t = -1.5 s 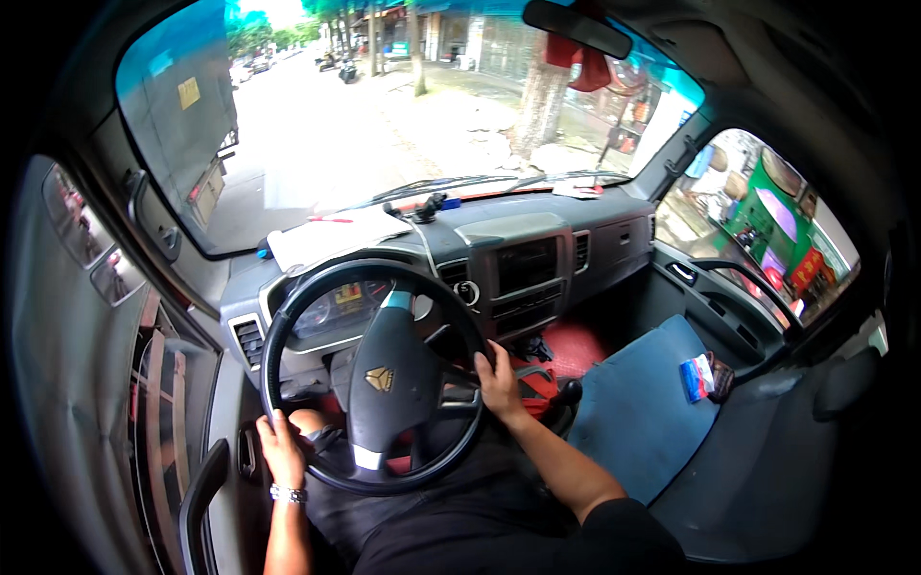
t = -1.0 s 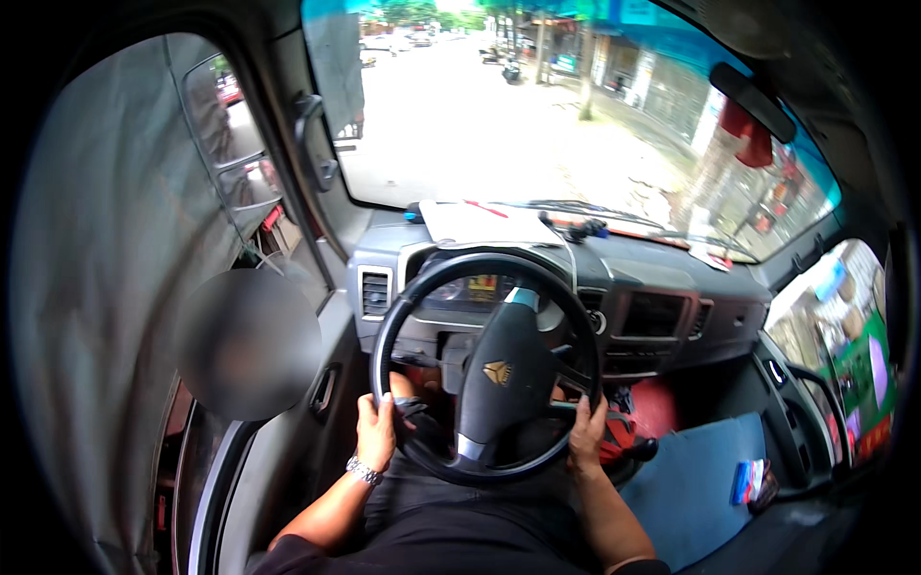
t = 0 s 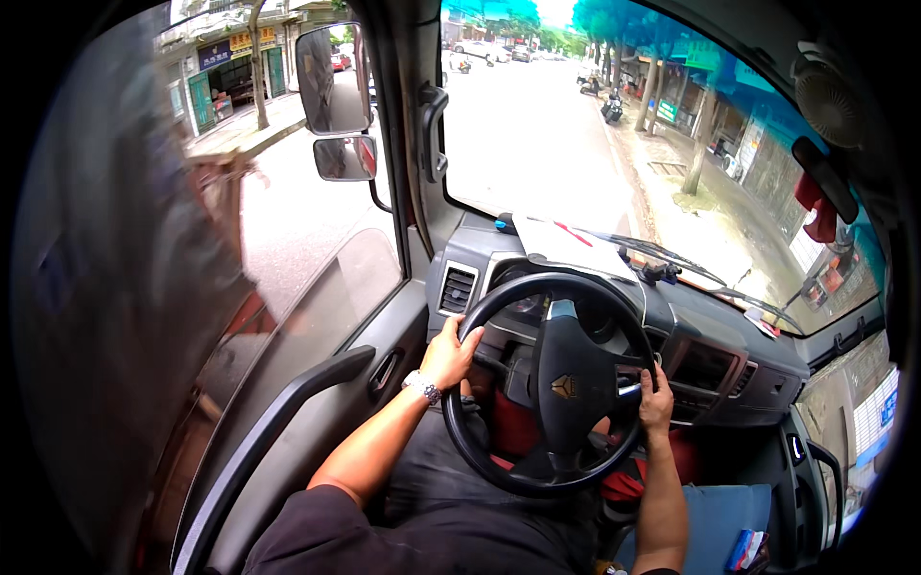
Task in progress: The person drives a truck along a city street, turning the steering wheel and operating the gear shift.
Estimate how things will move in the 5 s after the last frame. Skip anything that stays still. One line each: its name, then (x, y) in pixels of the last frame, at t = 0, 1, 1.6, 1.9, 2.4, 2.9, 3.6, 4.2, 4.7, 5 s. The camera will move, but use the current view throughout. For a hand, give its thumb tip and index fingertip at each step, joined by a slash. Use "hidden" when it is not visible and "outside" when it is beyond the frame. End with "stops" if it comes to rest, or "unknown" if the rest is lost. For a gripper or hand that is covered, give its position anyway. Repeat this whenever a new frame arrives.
left hand: (480, 331)/(463, 320) (457, 320)/(452, 324) (437, 313)/(433, 319) (440, 321)/(437, 320) (438, 296)/(435, 289) (490, 256)/(479, 251) (565, 277)/(549, 276) (628, 301)/(610, 299) (652, 379)/(641, 372) (650, 373)/(642, 357)
right hand: (644, 370)/(651, 360) (633, 366)/(642, 359) (631, 386)/(640, 377) (629, 393)/(640, 384) (618, 410)/(635, 403) (609, 426)/(641, 415) (629, 386)/(636, 380) (613, 446)/(617, 439) (571, 473)/(563, 482) (618, 431)/(613, 424)

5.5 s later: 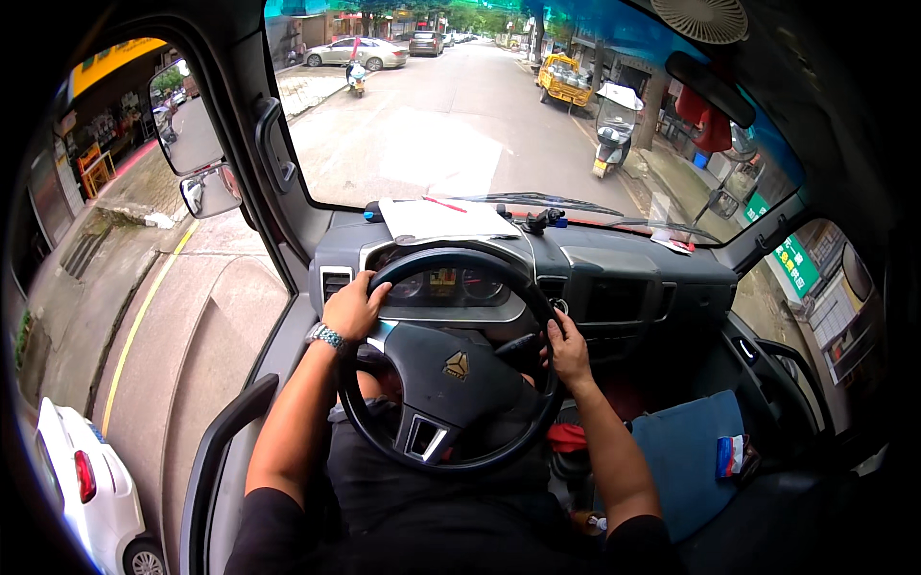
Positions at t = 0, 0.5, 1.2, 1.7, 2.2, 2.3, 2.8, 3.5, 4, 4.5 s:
gear shift lever with black knob: (620, 433) (620, 433) (620, 433) (620, 433) (620, 433) (620, 433) (615, 428) (616, 423) (618, 415) (608, 391)
left hand: (388, 285)/(373, 279) (393, 276)/(376, 269) (426, 258)/(404, 259) (460, 248)/(428, 253) (452, 247)/(423, 254) (448, 249)/(419, 256) (427, 254)/(399, 259) (391, 277)/(369, 276) (369, 299)/(354, 301) (365, 306)/(349, 307)
right hand: (549, 321)/(550, 309) (548, 334)/(550, 322) (555, 366)/(562, 357) (538, 411)/(547, 395) (558, 404)/(557, 389) (583, 403)/(579, 390) (589, 413)/(600, 402) (584, 420)/(591, 403) (594, 403)/(599, 392) (582, 381)/(589, 382)

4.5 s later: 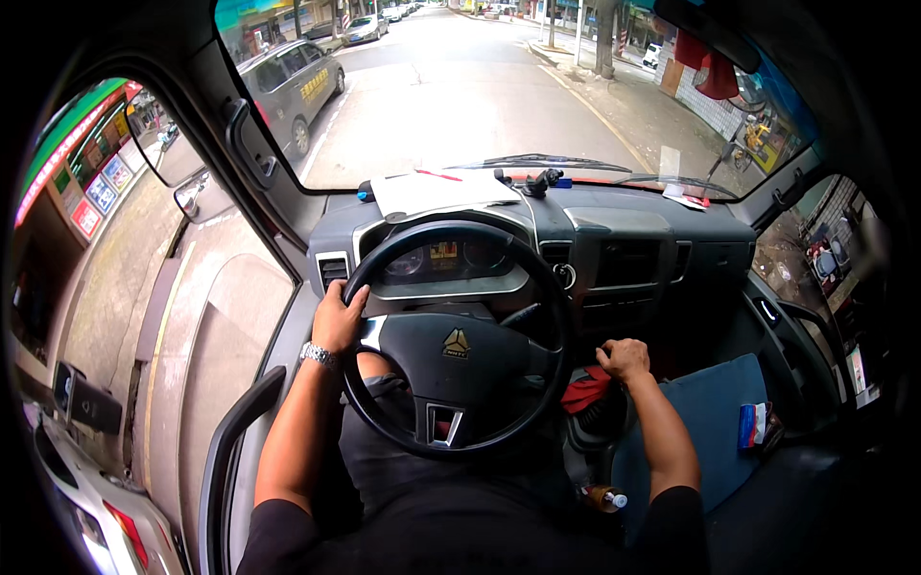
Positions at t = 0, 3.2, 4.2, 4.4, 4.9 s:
left hand: (366, 288)/(352, 290) (369, 302)/(351, 282) (359, 324)/(338, 310) (362, 322)/(342, 308) (358, 315)/(340, 300)
right hand: (598, 350)/(606, 351) (529, 443)/(542, 433) (605, 353)/(616, 356) stops

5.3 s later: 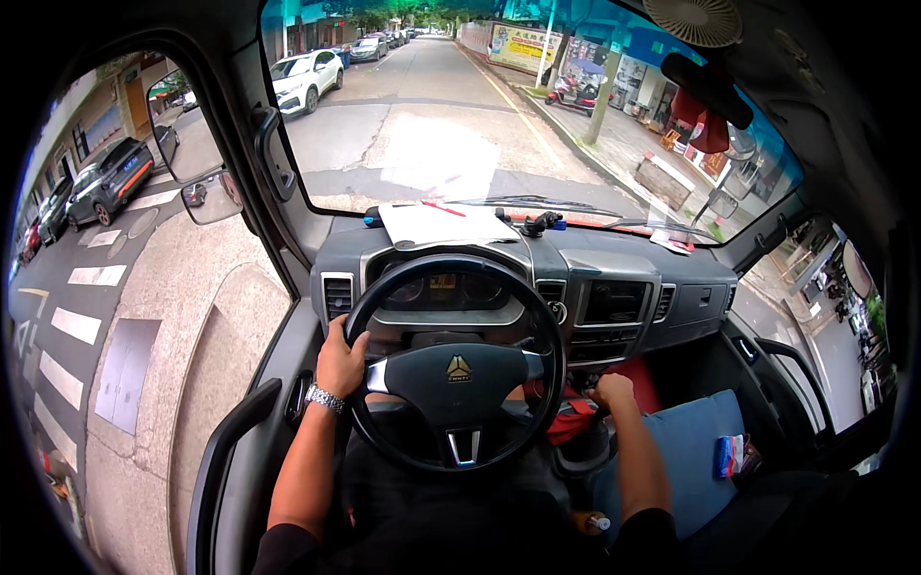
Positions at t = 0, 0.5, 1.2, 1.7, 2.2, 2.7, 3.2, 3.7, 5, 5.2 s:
gear shift lever with black knob: (613, 392) (608, 398) (612, 413) (611, 438) (617, 432) stops
left hand: (366, 334)/(348, 317) (366, 333)/(346, 314) (368, 322)/(351, 303) (371, 313)/(354, 294) (376, 316)/(359, 296) (373, 318)/(357, 299) (374, 321)/(359, 303) (364, 332)/(347, 314) stops
right hand: (591, 393)/(604, 391) (597, 404)/(602, 398) (593, 409)/(602, 411) (595, 427)/(602, 432) (602, 407)/(609, 416) stops

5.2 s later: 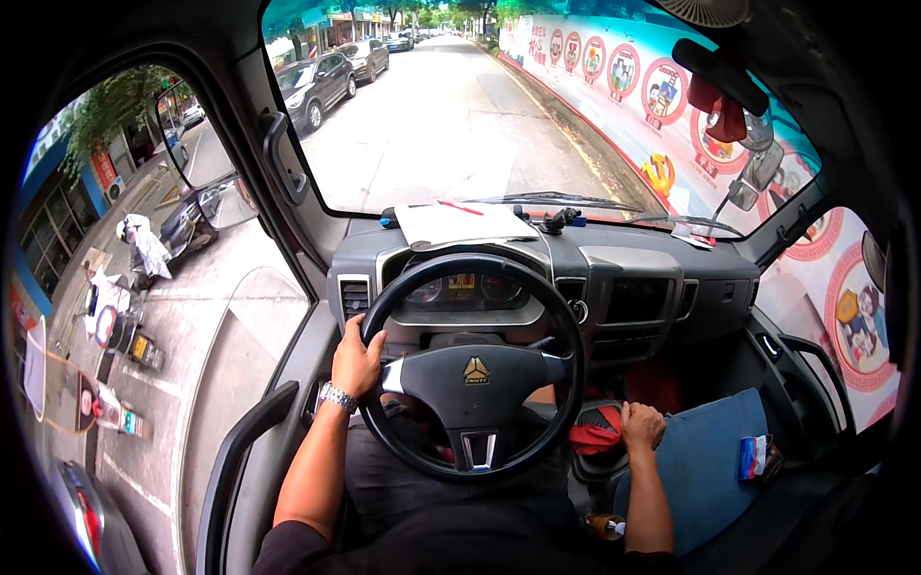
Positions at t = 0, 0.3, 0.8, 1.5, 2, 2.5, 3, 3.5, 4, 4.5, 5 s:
left hand: (382, 330)/(364, 314) (384, 329)/(367, 312) (386, 323)/(369, 306) (386, 331)/(368, 314) (384, 328)/(366, 312) (389, 315)/(371, 301) (389, 318)/(373, 304) (383, 324)/(366, 308) (379, 342)/(360, 326) stops

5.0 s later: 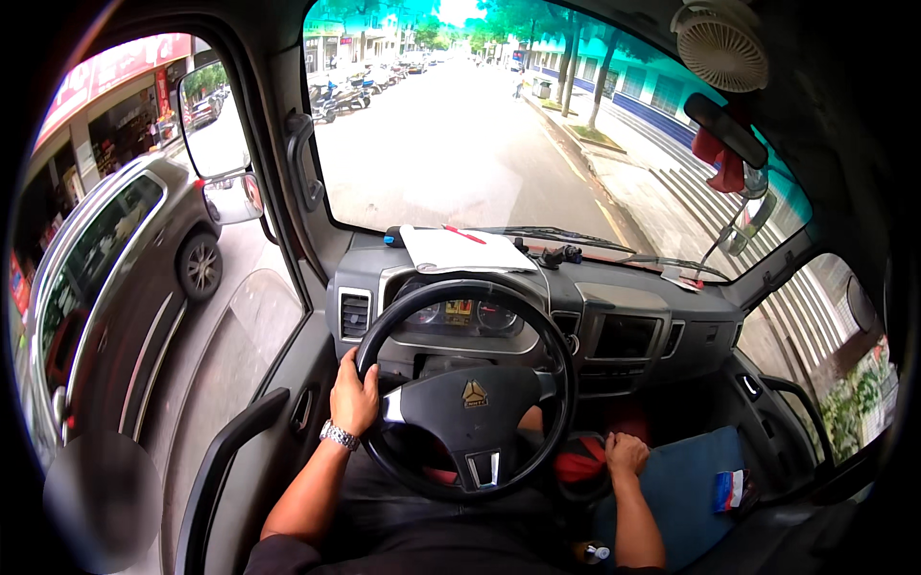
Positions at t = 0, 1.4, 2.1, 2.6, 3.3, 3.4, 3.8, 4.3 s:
left hand: (372, 368)/(353, 349) (387, 339)/(372, 322) (401, 310)/(387, 296) (412, 315)/(393, 303) (413, 314)/(393, 304) (411, 313)/(391, 304) (403, 320)/(384, 309) (387, 337)/(371, 326)

